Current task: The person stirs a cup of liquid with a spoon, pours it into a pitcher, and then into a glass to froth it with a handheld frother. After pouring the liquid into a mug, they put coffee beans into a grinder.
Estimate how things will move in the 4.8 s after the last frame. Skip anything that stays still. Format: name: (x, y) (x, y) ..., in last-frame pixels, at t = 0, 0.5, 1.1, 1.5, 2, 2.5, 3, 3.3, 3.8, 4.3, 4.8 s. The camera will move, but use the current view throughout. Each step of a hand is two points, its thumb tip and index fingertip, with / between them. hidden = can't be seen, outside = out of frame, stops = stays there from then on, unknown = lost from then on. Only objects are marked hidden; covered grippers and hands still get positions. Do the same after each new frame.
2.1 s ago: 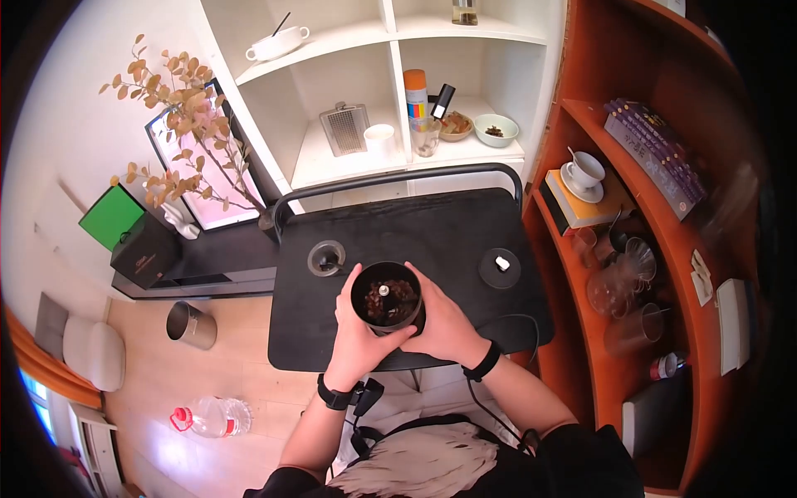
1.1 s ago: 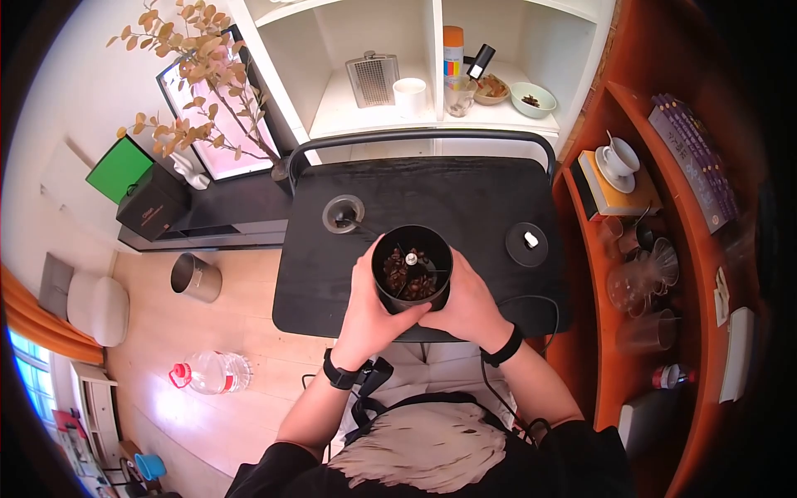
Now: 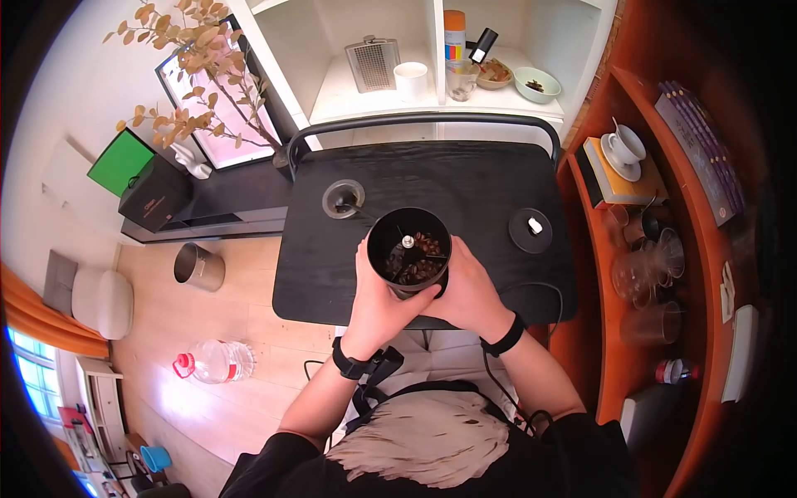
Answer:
black coffee grinder body: (408, 251) (407, 251) (348, 232) (270, 244) (262, 265) (298, 296) (308, 295) (314, 294) (329, 266) (303, 225) (327, 223)
glass jar of coffee grounds: hidden hidden (420, 269) (450, 220) (458, 198) (466, 178) stops
small clear cup: (342, 199) (342, 199) (342, 199) (342, 199) (342, 199) (337, 201) (359, 220) (376, 235) stops
black long-handled scoop: (360, 209) (360, 209) (360, 209) (360, 209) (360, 209) (360, 209) (360, 209) (360, 209) (360, 209) (404, 258) (411, 256)
left hand: (425, 288)/(396, 239) (429, 293)/(403, 247) (404, 262)/(383, 233) (315, 258)/(290, 235) (304, 284)/(282, 259) (308, 307)/(260, 264) (315, 303)/(271, 254) (326, 316)/(288, 262) (340, 288)/(304, 230) (331, 252)/(324, 217) (330, 241)/(312, 194)
right hand: (413, 299)/(429, 221) (411, 300)/(430, 222) (415, 295)/(433, 217) (450, 241)/(472, 171) (400, 176)/(402, 146) (346, 231)/(323, 181) (385, 257)/(360, 212) (424, 251)/(407, 217) (410, 302)/(422, 258) (389, 275)/(387, 261) (418, 261)/(408, 255)

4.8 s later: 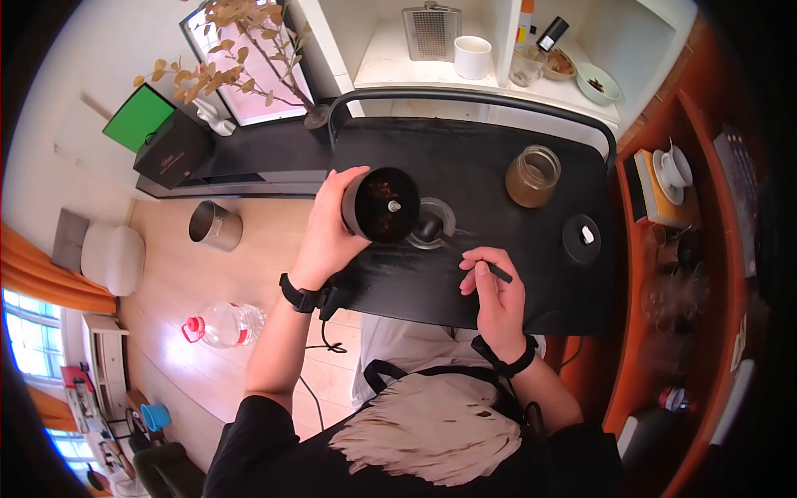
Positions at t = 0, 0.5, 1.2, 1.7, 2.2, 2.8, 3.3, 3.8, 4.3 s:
black coffee grinder body: (379, 205) (388, 203) (395, 199) (402, 201) (400, 203) (410, 207) (413, 207) (414, 206) (426, 210)
black long-handled scoop: (462, 249) (477, 252) (479, 250) (476, 250) (475, 251) (479, 253) (482, 254) stops
left hand: (379, 225)/(365, 171) (374, 216)/(380, 167) (366, 208)/(395, 164) (364, 211)/(407, 165) (361, 207)/(403, 165) (382, 194)/(416, 168) (385, 192)/(418, 166) (389, 188)/(420, 163) (398, 189)/(433, 168)
right hand: (479, 263)/(468, 254) (497, 270)/(487, 261) (503, 268)/(490, 259) (495, 273)/(484, 260) (492, 272)/(481, 259) unknown

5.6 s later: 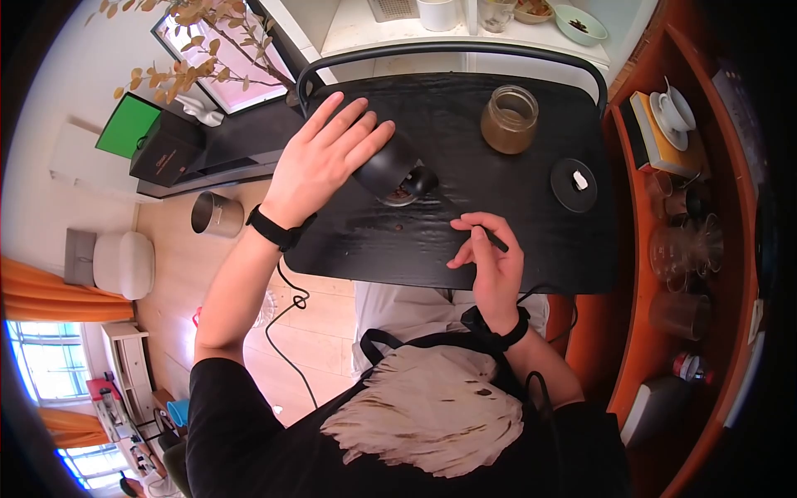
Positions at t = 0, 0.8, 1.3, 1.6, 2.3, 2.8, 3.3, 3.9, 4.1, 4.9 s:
black coffee grinder body: hidden (388, 170) (381, 166) (382, 166) (341, 157) (369, 160) (368, 160) (365, 154) (360, 154) (338, 142)
black long-handled scoop: (456, 209) (457, 209) (457, 209) (456, 209) (451, 202) (427, 202) (425, 192) (433, 192) (442, 193) (467, 202)

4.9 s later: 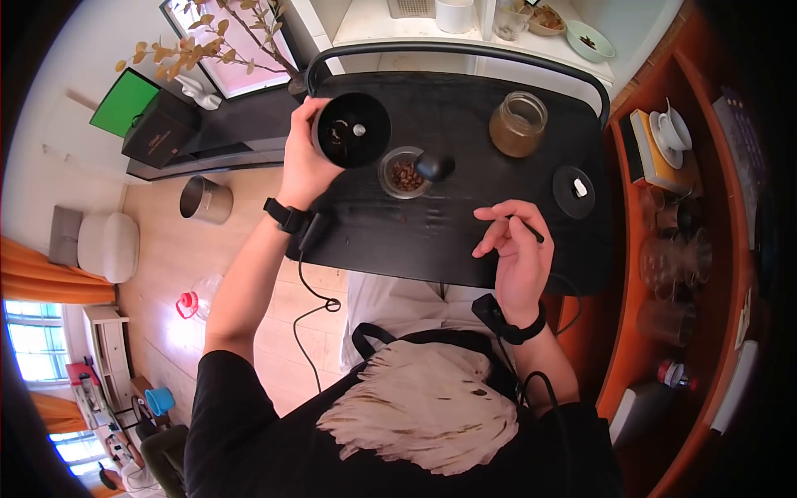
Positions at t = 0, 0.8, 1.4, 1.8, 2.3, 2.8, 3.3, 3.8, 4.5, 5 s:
black coffee grinder body: (351, 129) (332, 121) (348, 137) (362, 142) (381, 148) (395, 160) (406, 160) (406, 160) (395, 143) (315, 138)
black long-handled scoop: (479, 198) (466, 193) (467, 192) (466, 194) (465, 194) (464, 193) (465, 193) (464, 194) (458, 194) (445, 183)
left hand: (360, 147)/(323, 101) (307, 130)/(354, 107) (369, 176)/(344, 114) (354, 150)/(349, 101) (347, 134)/(383, 109) (372, 133)/(406, 137) (377, 130)/(415, 135) (379, 128)/(410, 135) (359, 116)/(396, 111) (344, 170)/(304, 122)
right hand: (517, 218)/(496, 208) (497, 205)/(475, 198) (496, 205)/(475, 198) (494, 207)/(474, 201) (495, 205)/(476, 198) (492, 204)/(473, 197) (494, 205)/(474, 198) (493, 206)/(473, 201) (485, 209)/(466, 206) (474, 197)/(454, 186)

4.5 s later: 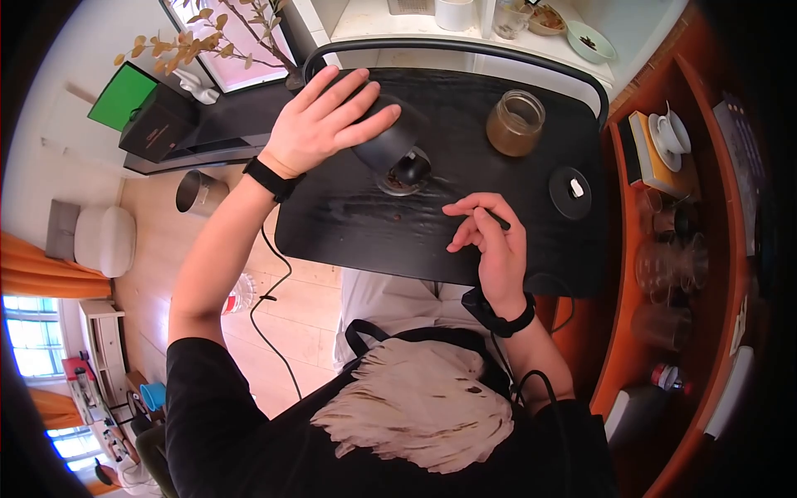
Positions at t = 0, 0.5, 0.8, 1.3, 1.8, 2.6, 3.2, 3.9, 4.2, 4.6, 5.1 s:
black coffee grinder body: (390, 139) (310, 134) (289, 193) (306, 221) (300, 240) (349, 225) (423, 84) (540, 71) (538, 83) (535, 138) (553, 168)
glass jar of coffee grounds: (514, 123) (514, 123) (514, 123) (514, 123) (514, 123) (514, 123) (514, 123) (514, 123) (515, 142) (508, 198) (508, 200)
black long-handled scoop: (453, 192) (436, 181) (421, 180) stops
left hand: (355, 112)/(392, 107) (339, 167)/(299, 118) (336, 218)/(315, 191) (345, 245)/(317, 214) (332, 264)/(302, 228) (371, 254)/(334, 194) (456, 142)/(446, 99) (561, 115)/(538, 61) (555, 131)/(537, 78) (544, 189)/(530, 126) (528, 230)/(494, 147)
right hand: (480, 208)/(461, 204) (469, 196)/(449, 184) (477, 197)/(473, 182) (399, 233)/(401, 220) (398, 217)/(406, 214) (524, 193)/(528, 196) (538, 223)/(541, 231) (544, 258)/(547, 261) (546, 257)/(549, 258) (543, 247)/(561, 221) (518, 206)/(561, 149)

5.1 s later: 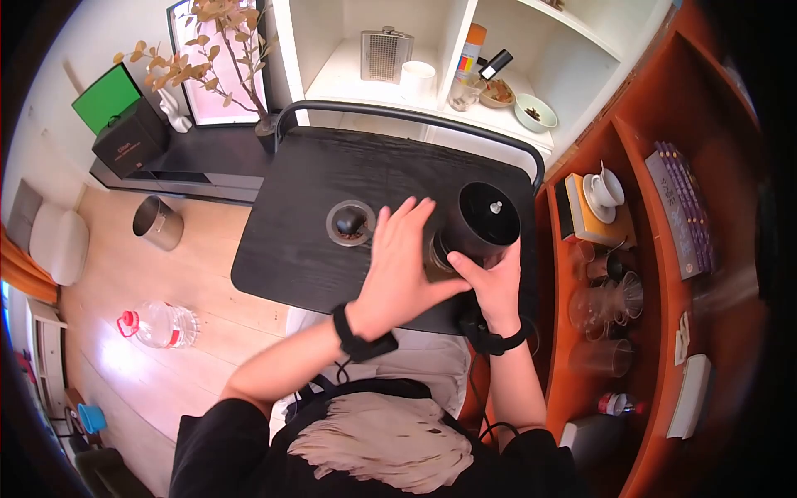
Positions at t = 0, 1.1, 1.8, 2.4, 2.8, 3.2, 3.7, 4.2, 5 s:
black coffee grinder body: (481, 224) (487, 244) (487, 244) (468, 238) (467, 249) (460, 245) (462, 244) (457, 252) (451, 248)
glass jar of coffee grounds: (442, 253) (453, 279) (450, 277) (454, 277) (455, 275) stops
left hand: (458, 276)/(431, 206) (464, 291)/(443, 243) stops
right hand: (449, 256)/(490, 208) (459, 283)/(469, 244) (463, 286)/(475, 234) (468, 266)/(470, 187) (507, 270)/(448, 220) (476, 280)/(456, 216) (476, 274)/(463, 202) (499, 280)/(440, 221) (457, 274)/(459, 211)

